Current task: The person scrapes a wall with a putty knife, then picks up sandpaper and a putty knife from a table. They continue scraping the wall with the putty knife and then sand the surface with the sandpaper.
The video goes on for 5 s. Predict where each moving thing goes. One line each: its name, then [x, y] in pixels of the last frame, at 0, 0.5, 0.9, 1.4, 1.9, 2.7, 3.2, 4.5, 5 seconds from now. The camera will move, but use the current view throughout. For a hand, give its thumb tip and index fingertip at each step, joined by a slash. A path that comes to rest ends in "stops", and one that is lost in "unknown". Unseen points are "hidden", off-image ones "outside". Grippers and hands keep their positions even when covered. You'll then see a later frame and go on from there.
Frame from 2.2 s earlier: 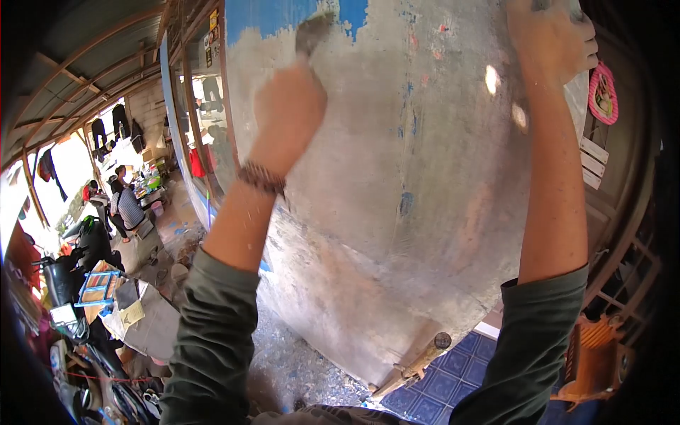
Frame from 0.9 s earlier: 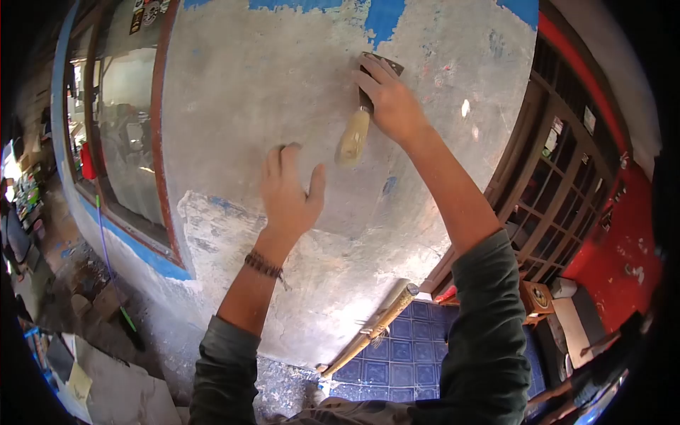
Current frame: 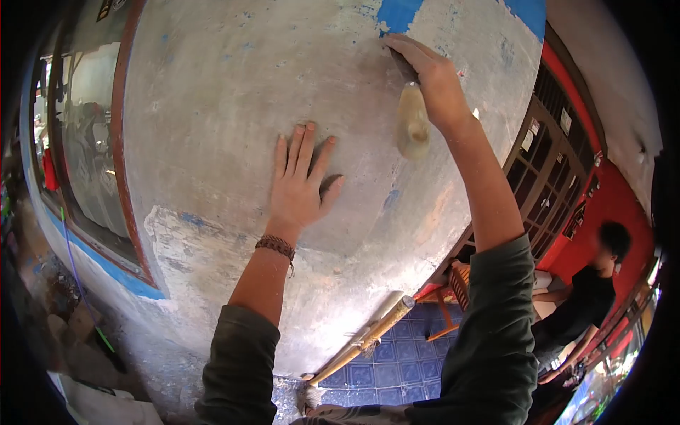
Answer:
putty knife with yellowish handle: [410, 87] [392, 98] [409, 98] [405, 89] [422, 67] [416, 73] [400, 64] [372, 4] [382, 18]
left hand: [339, 174]/[332, 136] [334, 174]/[329, 138] [334, 173]/[327, 137] [332, 174]/[327, 139] [330, 172]/[325, 137] [332, 175]/[327, 139] [330, 173]/[326, 138] [328, 174]/[322, 139] [325, 176]/[319, 137]
right hand: [407, 60]/[388, 40] [396, 80]/[383, 50] [402, 72]/[392, 47] [396, 73]/[391, 46] [409, 49]/[399, 24] [403, 61]/[398, 37] [394, 50]/[386, 26] [375, 3]/outside outside

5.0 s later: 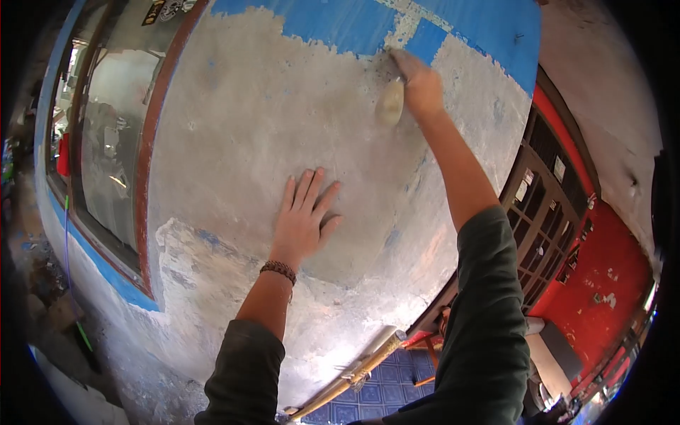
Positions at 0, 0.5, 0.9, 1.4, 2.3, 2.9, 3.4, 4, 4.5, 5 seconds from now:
putty knife with yellowish handle: [397, 82] [394, 51] [387, 74] [398, 54] [400, 110] [407, 116] [399, 100] [381, 111] [402, 134] [421, 116]
right hand: [395, 57]/[391, 45] [405, 53]/[399, 35] [402, 61]/[399, 47] [409, 59]/[405, 40] [402, 91]/[400, 72] [411, 101]/[404, 81] [410, 94]/[405, 71] [399, 116]/[399, 105] [471, 129]/[485, 112] [502, 138]/[517, 134]

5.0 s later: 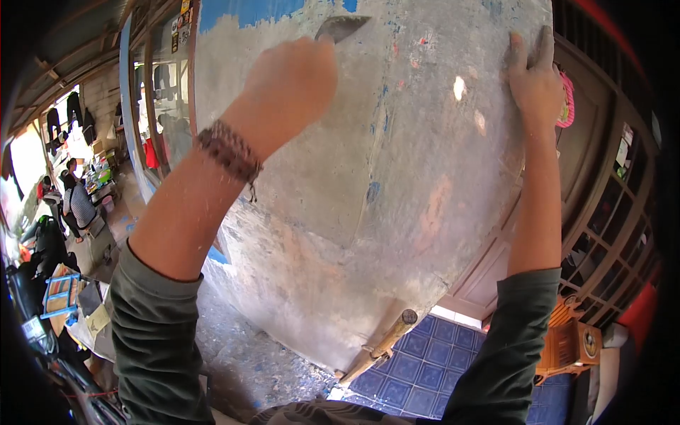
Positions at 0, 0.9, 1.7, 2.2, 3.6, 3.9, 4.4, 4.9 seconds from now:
putty knife with yellowish handle: [322, 44] [308, 44] [312, 54] [321, 35] [327, 6] [332, 9] outside [327, 31]
left hand: [311, 62]/[316, 46] [306, 67]/[306, 64] [311, 76]/[306, 72] [313, 60]/[308, 54] [320, 31]/[314, 25] [324, 26]/[318, 23] [333, 8]/[328, 4] [312, 53]/[319, 30]
right hand: [511, 36]/[545, 30] [513, 65]/[542, 54] [515, 68]/[544, 56] [512, 73]/[540, 62] [516, 74]/[542, 63] [510, 73]/[541, 63] stops

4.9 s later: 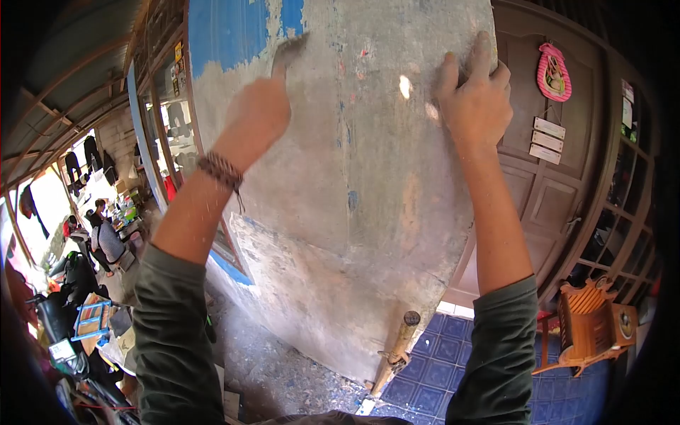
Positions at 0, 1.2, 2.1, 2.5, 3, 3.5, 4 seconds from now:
putty knife with yellowish handle: [279, 68] [272, 75] [270, 73] [277, 86] [270, 65] [269, 54] [273, 53]
left hand: [270, 91]/[274, 68] [263, 92]/[264, 83] [263, 94]/[265, 71] [268, 110]/[266, 88] [267, 86]/[268, 74] [266, 74]/[265, 69] [269, 66]/[268, 64]

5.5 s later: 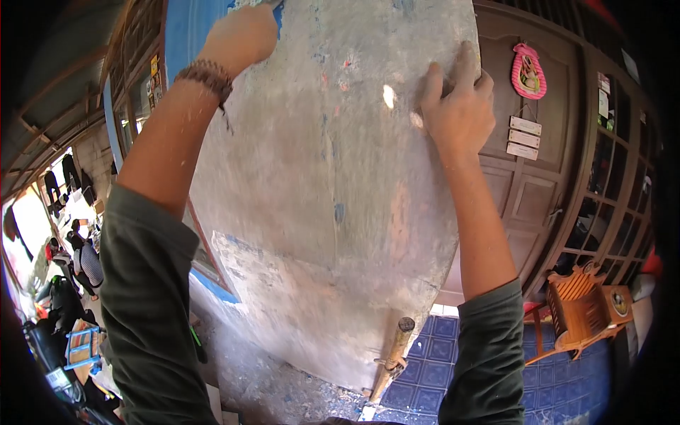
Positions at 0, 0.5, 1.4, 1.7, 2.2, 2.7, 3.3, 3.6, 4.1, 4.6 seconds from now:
putty knife with yellowish handle: [258, 8] [260, 80] [313, 339] [318, 301] [271, 190] [255, 86] [257, 71] [253, 72] [252, 60] [253, 58]
left hand: [251, 30]/[262, 16] [261, 112]/[255, 78] [289, 338]/[293, 335] [247, 265]/[246, 266] [245, 151]/[237, 125] [247, 112]/[233, 87] [231, 143]/[220, 118] [227, 157]/[211, 125] [229, 173]/[217, 124] unknown
right hand: [435, 66]/[467, 44] [433, 74]/[463, 49] [307, 343]/[309, 331] [328, 322]/[328, 299] [271, 214]/[275, 190] [252, 103]/[264, 87] [248, 83]/[269, 67] [245, 85]/[266, 67] [246, 75]/[268, 65] [240, 67]/[269, 56]

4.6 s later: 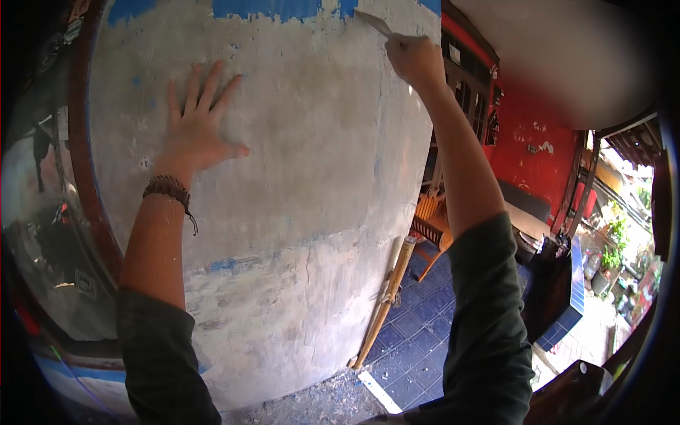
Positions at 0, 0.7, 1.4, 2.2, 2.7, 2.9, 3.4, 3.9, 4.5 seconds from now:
putty knife with yellowish handle: [390, 35] [392, 19] [394, 10] [393, 33] [392, 50] [384, 32] [383, 61] [373, 37] [367, 33]
right hand: [391, 37]/[392, 40] [393, 20]/[399, 22] [397, 9]/[403, 17] outside/[404, 3] [395, 57]/[394, 57] [389, 40]/[386, 38] [380, 67]/[386, 67] [377, 47]/[382, 48] [367, 44]/[379, 47]

